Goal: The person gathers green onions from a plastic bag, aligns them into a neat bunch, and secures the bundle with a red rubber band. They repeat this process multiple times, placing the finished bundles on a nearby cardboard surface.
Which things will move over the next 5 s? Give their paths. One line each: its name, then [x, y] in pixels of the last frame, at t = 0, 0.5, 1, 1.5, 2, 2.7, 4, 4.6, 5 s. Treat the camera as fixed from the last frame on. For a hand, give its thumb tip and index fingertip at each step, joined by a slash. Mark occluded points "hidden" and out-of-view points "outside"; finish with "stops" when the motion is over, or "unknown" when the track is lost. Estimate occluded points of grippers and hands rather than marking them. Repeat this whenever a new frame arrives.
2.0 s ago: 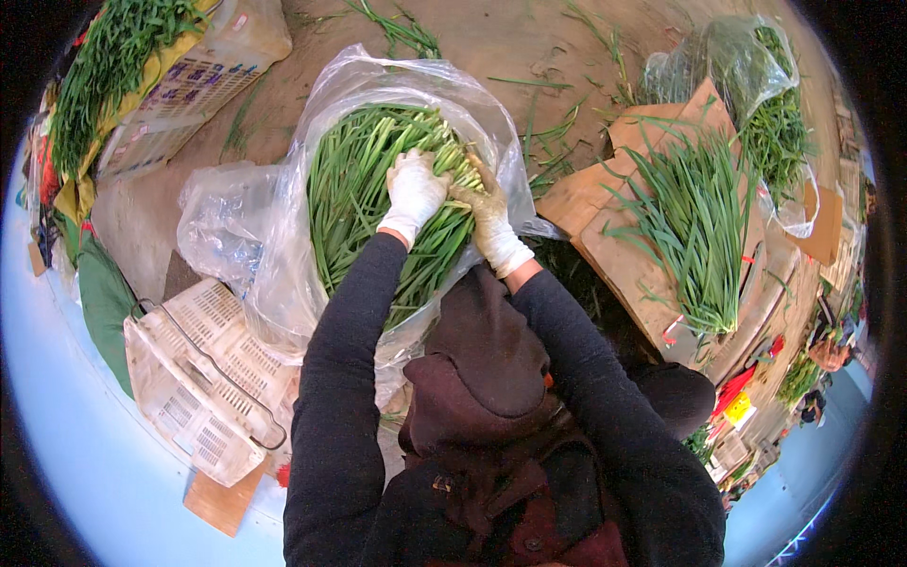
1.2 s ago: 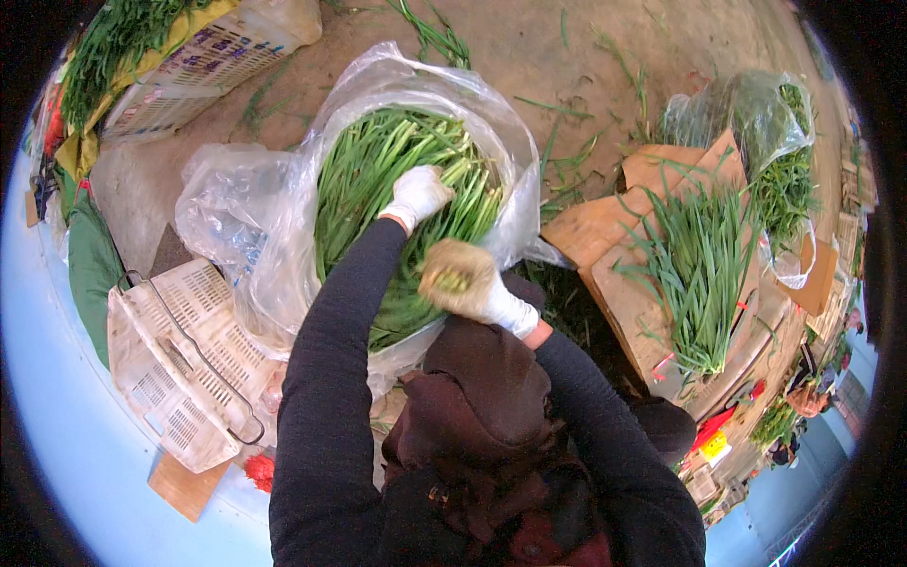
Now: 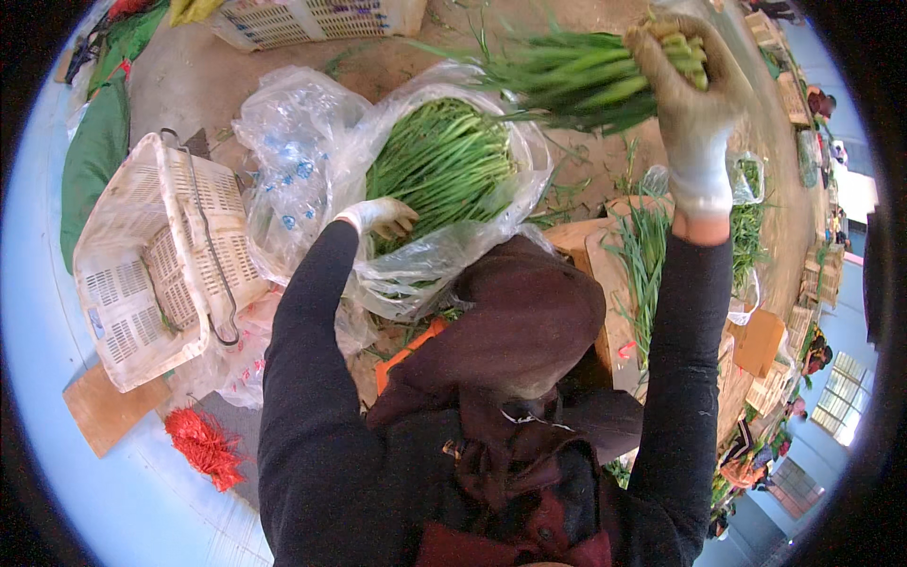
bunch of green onions: [588, 78] [462, 467] [556, 417] [547, 358] [592, 289] [716, 297] [545, 276] [507, 212] [486, 195]
left hand: [411, 209]/[415, 214] [547, 297]/[559, 292] [474, 465]/[506, 409] [487, 381]/[487, 368] [534, 327]/[556, 262] [693, 334]/[717, 317] [661, 173]/[656, 176] [531, 138]/[529, 138] [468, 97]/[484, 113]
right hand: [652, 41]/[663, 35] [555, 452]/[572, 430] [655, 384]/[652, 375] [518, 399]/[583, 365] [583, 319]/[618, 302] [669, 321]/[720, 301] [624, 357]/[622, 328] [548, 364]/[532, 339] [629, 410]/[609, 415]

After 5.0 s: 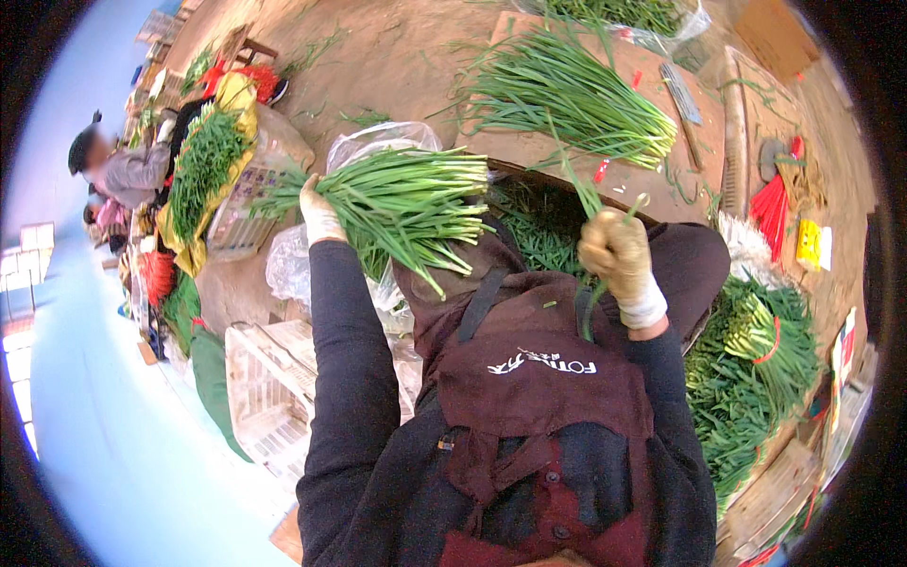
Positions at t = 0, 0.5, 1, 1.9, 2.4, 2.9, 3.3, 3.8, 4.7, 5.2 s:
bunch of green onions: [390, 198] [391, 193] [411, 199] [384, 190] [398, 167] [391, 259] [404, 273] [383, 261] [386, 230] [395, 236]
left hand: [314, 175]/[328, 171] [325, 157]/[328, 159] [334, 159]/[339, 161] [306, 144]/[316, 146] [274, 146]/[285, 145] [261, 218]/[276, 221] [301, 236]/[310, 242] [279, 239]/[288, 244] [298, 232]/[306, 239] [305, 233]/[312, 237]
right hand: [584, 217]/[578, 242] [460, 219]/[452, 210] [510, 258]/[489, 244] [493, 248]/[486, 241] [567, 231]/[567, 207] [415, 199]/[397, 227] [508, 294]/[506, 290] [500, 228]/[499, 204] [462, 205]/[460, 193] [445, 218]/[450, 231]

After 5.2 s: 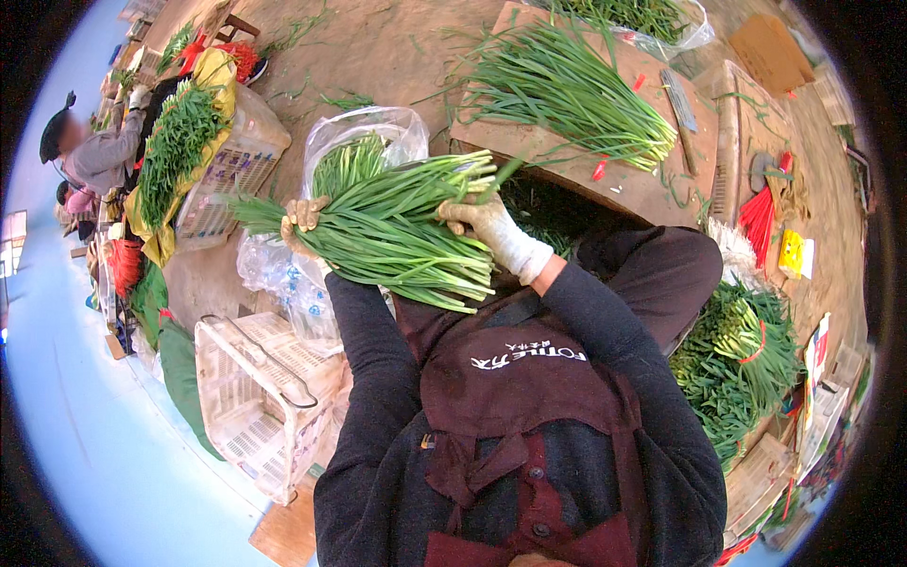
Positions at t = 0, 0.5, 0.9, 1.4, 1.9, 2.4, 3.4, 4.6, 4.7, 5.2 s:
bunch of green onions: [383, 227] [384, 231] [372, 239] [372, 238] [372, 249] [367, 250] [365, 255] [364, 211] [362, 206] [364, 192]
left hand: [285, 221]/[292, 225] [281, 222]/[289, 226] [273, 223]/[279, 228] [267, 230]/[275, 233] [258, 241]/[267, 245] [257, 251]/[264, 255] [252, 278]/[260, 271] [274, 193]/[278, 197] [273, 192]/[277, 196] [272, 175]/[275, 181]
right hand: [442, 210]/[446, 224] [500, 239]/[486, 234] [443, 212]/[442, 220] [427, 249]/[433, 235] [493, 223]/[494, 239] [467, 194]/[469, 196] [436, 198]/[426, 201] [487, 225]/[461, 221] [476, 239]/[456, 232] [465, 247]/[469, 254]

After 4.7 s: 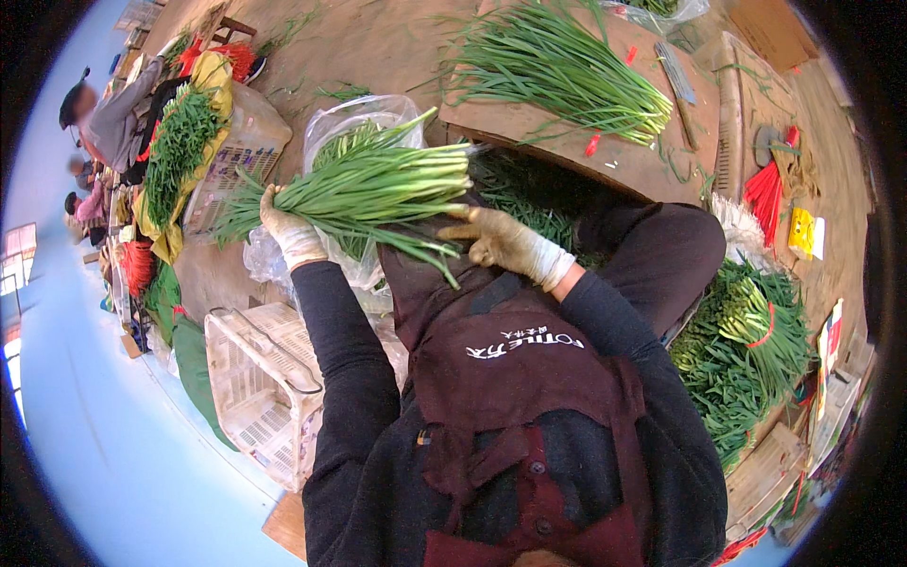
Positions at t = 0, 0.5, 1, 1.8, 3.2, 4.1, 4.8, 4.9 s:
bunch of green onions: [357, 193] [357, 179] [363, 176] [360, 178] [360, 169] [369, 173] stops
left hand: [269, 185]/[273, 189] [267, 169]/[269, 174] [273, 170]/[277, 175] [273, 166]/[277, 171] [279, 166]/[282, 169] [277, 175]/[281, 180] [286, 187]/[297, 185] [284, 183]/[295, 185]
right hand: [465, 219]/[448, 214] [452, 227]/[457, 234] [457, 234]/[472, 238] [457, 205]/[465, 203] [408, 210]/[411, 202] [487, 186]/[502, 177] [458, 249]/[458, 235] [463, 255]/[464, 247]

